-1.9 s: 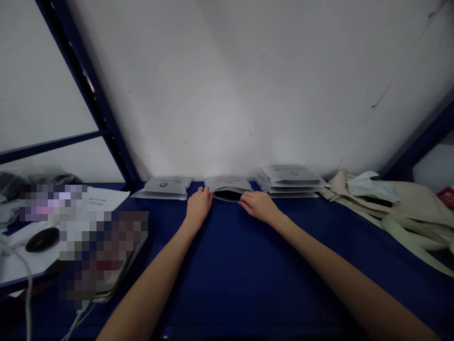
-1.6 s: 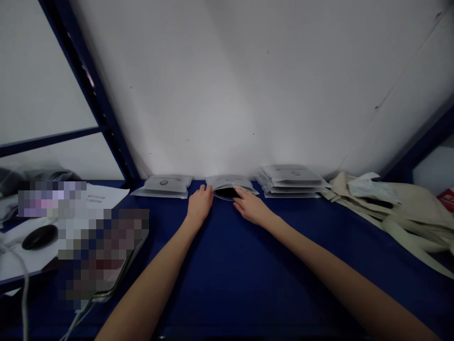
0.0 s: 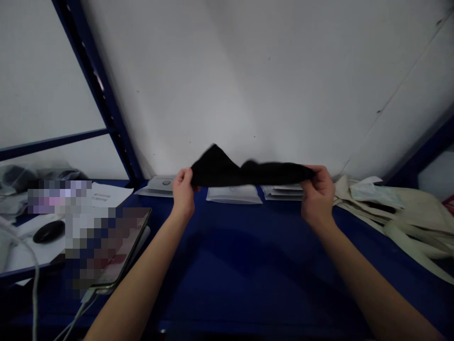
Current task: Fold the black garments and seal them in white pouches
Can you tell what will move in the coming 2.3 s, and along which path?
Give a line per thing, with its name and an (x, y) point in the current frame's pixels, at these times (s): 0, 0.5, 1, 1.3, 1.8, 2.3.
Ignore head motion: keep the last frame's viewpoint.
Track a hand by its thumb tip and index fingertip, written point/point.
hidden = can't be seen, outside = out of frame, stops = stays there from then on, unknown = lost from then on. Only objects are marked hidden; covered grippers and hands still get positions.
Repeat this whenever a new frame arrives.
black garment: (245, 173) (241, 230) (235, 223) (234, 212) (234, 257) (240, 243)
left hand: (195, 168)/(195, 177) (195, 183)/(198, 178) (202, 205)/(207, 199) (206, 193)/(209, 193) (216, 219)/(211, 226) (203, 249)/(206, 209)
right hand: (295, 177)/(294, 175) (271, 190)/(269, 192) (264, 232)/(262, 231) (268, 222)/(261, 220) (267, 240)/(267, 239) (283, 247)/(267, 217)

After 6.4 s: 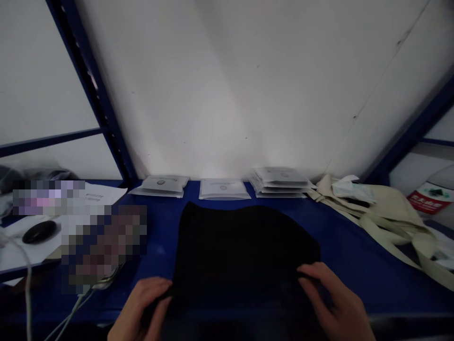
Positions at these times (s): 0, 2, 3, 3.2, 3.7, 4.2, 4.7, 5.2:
black garment: (240, 258) (238, 220) (216, 217) (214, 217) (216, 217) (221, 216) stops
left hand: (163, 290)/(169, 284) (191, 203)/(188, 207) (190, 202)/(188, 206) (191, 202)/(188, 205) (191, 200)/(186, 207) (193, 220)/(182, 228) (189, 229)/(182, 232) (188, 223)/(181, 229)

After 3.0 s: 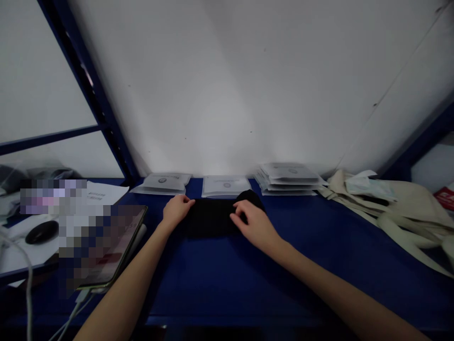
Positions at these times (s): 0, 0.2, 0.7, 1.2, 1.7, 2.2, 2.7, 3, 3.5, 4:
black garment: (220, 217) (218, 217) (219, 217) (225, 216) (227, 216) (227, 214) (227, 213) (227, 214) (228, 214) (237, 201)
left hand: (193, 201)/(190, 205) (193, 200)/(191, 204) (193, 199)/(188, 206) (195, 221)/(184, 228) (191, 230)/(183, 234) (190, 223)/(183, 230) (190, 212)/(188, 209) (188, 218)/(185, 219) (190, 213)/(190, 213) (242, 216)/(246, 219)
right hand: (234, 213)/(238, 218) (227, 234)/(229, 231) (242, 224)/(235, 211) (248, 216)/(242, 209) (259, 206)/(257, 202) (255, 210)/(252, 207) (257, 210)/(253, 207) (257, 211)/(253, 209) (257, 212)/(253, 210) (251, 216)/(248, 214)

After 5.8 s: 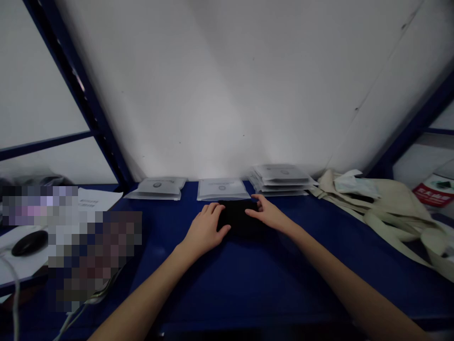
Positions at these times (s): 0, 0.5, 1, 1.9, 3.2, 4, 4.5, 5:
white translucent pouch: (223, 189) (223, 189) (223, 189) (223, 189) (213, 182) (215, 186) (213, 190) (210, 190)
black garment: (238, 217) (235, 214) (227, 205) (222, 200) (220, 200) (220, 204) (220, 204) (220, 209)
left hand: (227, 225)/(226, 209) (223, 212)/(218, 202) (219, 208)/(214, 195) (218, 208)/(212, 195) (212, 209)/(210, 193) (212, 211)/(214, 195) (214, 208)/(214, 193) (208, 206)/(210, 202)
right hand: (246, 209)/(251, 197) (248, 207)/(252, 205) (240, 200)/(241, 198) (222, 224)/(218, 204) (237, 186)/(238, 182) (239, 209)/(241, 206) (235, 205)/(247, 207) (232, 200)/(228, 195)

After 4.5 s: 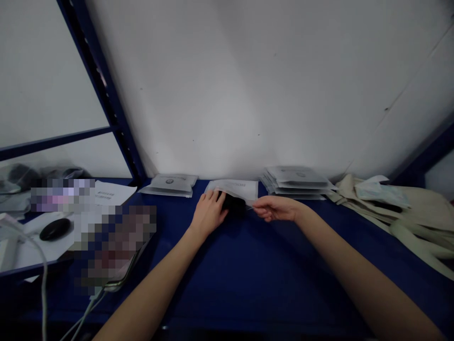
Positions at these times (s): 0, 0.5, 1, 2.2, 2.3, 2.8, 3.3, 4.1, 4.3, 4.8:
left hand: (228, 208)/(228, 192) (222, 206)/(223, 201) (222, 209)/(228, 204) (215, 204)/(212, 203) (216, 204)/(212, 204) (217, 205)/(210, 206) (215, 204)/(214, 205) (216, 206)/(222, 207) (217, 206)/(221, 207) (215, 202)/(210, 198)
right hand: (250, 206)/(263, 209) (247, 200)/(243, 195) (236, 216)/(222, 203) (248, 205)/(252, 196) (249, 204)/(254, 191) (245, 207)/(250, 203) (242, 215)/(244, 208) (226, 222)/(233, 205) (227, 221)/(233, 204) (230, 218)/(234, 204)

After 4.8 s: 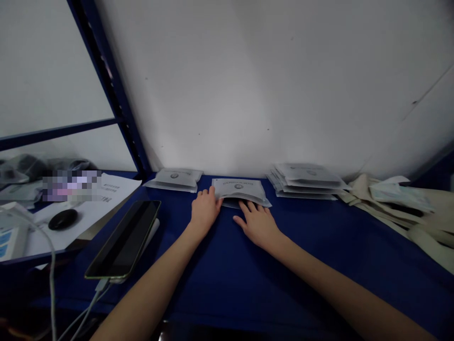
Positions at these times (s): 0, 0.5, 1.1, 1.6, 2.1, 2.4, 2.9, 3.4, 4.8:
white translucent pouch: (240, 190) (243, 190) (244, 191) (243, 191) (237, 189) (239, 191) (232, 188) (218, 164) (180, 170)
black garment: (238, 202) (243, 199) (247, 200) (249, 198) hidden hidden hidden hidden hidden
left hand: (221, 198)/(215, 194) (222, 197)/(224, 197) (223, 200)/(224, 197) (221, 200)/(224, 196) (213, 198)/(214, 193) (210, 198)/(213, 194) (204, 191)/(207, 188) (229, 191)/(226, 189) (215, 198)/(208, 182)
right hand: (235, 215)/(240, 201) (238, 211)/(243, 198) (222, 204)/(219, 215) (225, 201)/(224, 205) (259, 198)/(260, 201) (270, 201)/(271, 205) (259, 195)/(256, 198) (240, 169)/(241, 169) (295, 183)/(287, 190)

